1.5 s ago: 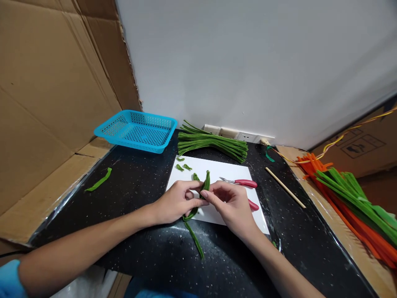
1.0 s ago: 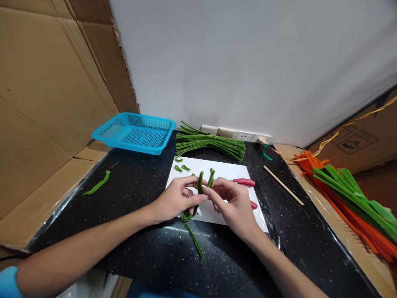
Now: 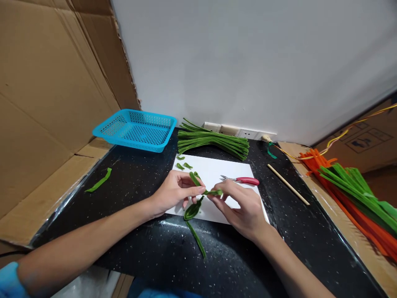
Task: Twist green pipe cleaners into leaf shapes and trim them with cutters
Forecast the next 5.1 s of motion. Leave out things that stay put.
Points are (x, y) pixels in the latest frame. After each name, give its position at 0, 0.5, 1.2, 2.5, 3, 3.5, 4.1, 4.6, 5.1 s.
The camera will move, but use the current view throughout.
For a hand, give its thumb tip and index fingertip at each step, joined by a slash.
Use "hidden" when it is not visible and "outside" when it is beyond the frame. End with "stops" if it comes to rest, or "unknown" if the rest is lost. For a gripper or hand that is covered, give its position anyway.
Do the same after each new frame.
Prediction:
left hand: (210, 190)/(205, 191) (205, 190)/(203, 189) (207, 195)/(199, 178) (207, 196)/(190, 175) (198, 190)/(183, 183) (203, 189)/(183, 171) (205, 181)/(193, 169) (209, 184)/(205, 179) (208, 184)/(206, 175)
right hand: (212, 194)/(212, 196) (213, 196)/(204, 199) (210, 198)/(204, 204) (213, 194)/(204, 193) (198, 190)/(202, 208) (204, 199)/(204, 190) (201, 197)/(203, 185) (207, 189)/(209, 187) (208, 190)/(209, 189)

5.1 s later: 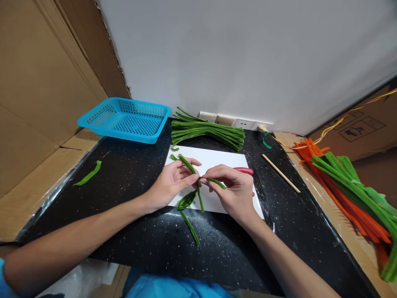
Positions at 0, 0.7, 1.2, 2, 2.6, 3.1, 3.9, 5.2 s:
green pipe cleaner leaf piece: (198, 179) (200, 178) (202, 183) (204, 183) (204, 182) (209, 178) (203, 178) (202, 175)
left hand: (201, 175)/(199, 165) (205, 185)/(200, 184) (205, 197)/(199, 197) (206, 188)/(203, 198) (207, 189)/(206, 199) (198, 171)/(205, 176) (204, 177)/(196, 181) (199, 178)/(204, 171)
right hand: (201, 180)/(202, 179) (201, 181)/(204, 181) (198, 183)/(206, 185) (204, 181)/(206, 187) (199, 178)/(206, 192) (208, 167)/(213, 186) (202, 170)/(205, 188) (199, 173)/(202, 183)

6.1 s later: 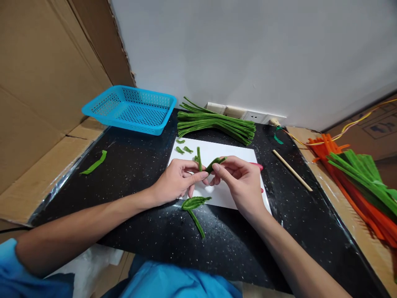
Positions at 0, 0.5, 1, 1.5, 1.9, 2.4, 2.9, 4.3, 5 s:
green pipe cleaner leaf piece: (210, 168) (206, 168) (205, 173) (204, 176) (205, 176) (203, 169) (203, 172) stops
left hand: (210, 175)/(207, 179) (212, 174)/(203, 174) (212, 174)/(205, 175) (215, 179)/(202, 177) (213, 176)/(206, 172) (212, 169)/(204, 167) (212, 171)/(203, 169) (211, 171)/(203, 169) (212, 170)/(205, 171)
right hand: (210, 166)/(214, 168) (218, 162)/(215, 173) (214, 163)/(212, 175) (218, 159)/(217, 177) (218, 159)/(216, 178) (218, 161)/(209, 169) (216, 166)/(213, 175) (211, 167)/(213, 179) (208, 171)/(215, 183)

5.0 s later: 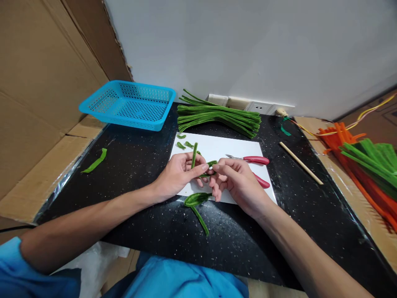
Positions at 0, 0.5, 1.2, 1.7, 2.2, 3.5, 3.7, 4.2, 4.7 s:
left hand: (214, 166)/(207, 167) (214, 171)/(210, 167) (212, 167)/(208, 168) (215, 169)/(212, 172) (215, 166)/(207, 169) (215, 176)/(210, 173) (214, 173)/(208, 170) stops
right hand: (211, 166)/(218, 179) (210, 164)/(217, 177) (213, 163)/(214, 167) (216, 161)/(220, 162) (215, 160)/(216, 160) (212, 166)/(216, 153) (212, 165)/(218, 153) (212, 162)/(214, 163) (215, 164)/(214, 160)

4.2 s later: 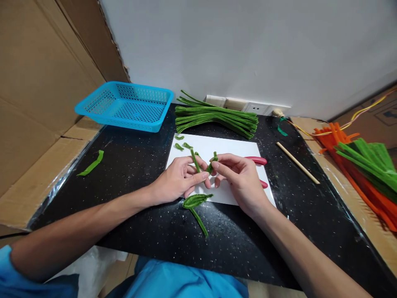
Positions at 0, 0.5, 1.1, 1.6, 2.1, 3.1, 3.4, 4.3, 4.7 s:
green pipe cleaner leaf piece: (210, 167) (210, 168) (211, 167) (212, 170) (214, 170) (209, 177) (206, 174) (203, 172) (197, 169)
left hand: (214, 174)/(207, 171) (214, 174)/(207, 172) (214, 172)/(209, 175) (215, 177)/(211, 185) (216, 175)/(209, 186) (214, 184)/(196, 201) (217, 179)/(211, 188) (216, 174)/(210, 185) (211, 172)/(207, 180)
right hand: (210, 163)/(212, 164) (213, 165)/(213, 161) (213, 164)/(216, 160) (213, 165)/(219, 166) (216, 165)/(218, 162) (210, 179)/(211, 172) (211, 172)/(211, 174) (215, 169)/(213, 169) (216, 174)/(209, 174)

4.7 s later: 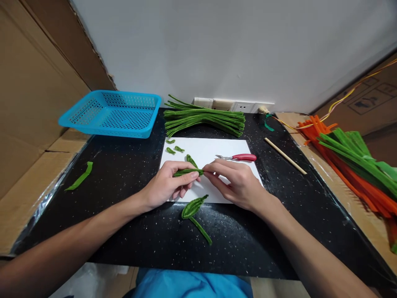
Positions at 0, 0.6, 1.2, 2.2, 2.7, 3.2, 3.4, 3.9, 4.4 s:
green pipe cleaner leaf piece: (189, 172) (189, 171) (189, 172) (189, 172) (186, 172) (188, 174) (191, 171) (192, 164) (193, 158)
left hand: (202, 174)/(199, 182) (201, 170)/(197, 180) (201, 172)/(198, 182) (202, 173)/(201, 182) (200, 170)/(197, 185) (200, 171)/(196, 185) (198, 168)/(195, 179) (197, 166)/(194, 165) (195, 160)/(191, 167)
right hand: (207, 175)/(200, 175) (207, 170)/(201, 172) (202, 170)/(202, 169) (202, 169)/(202, 171) (204, 172)/(200, 175) (196, 175)/(199, 179) (196, 172)/(202, 177) (201, 167)/(206, 171) (201, 166)/(207, 171)

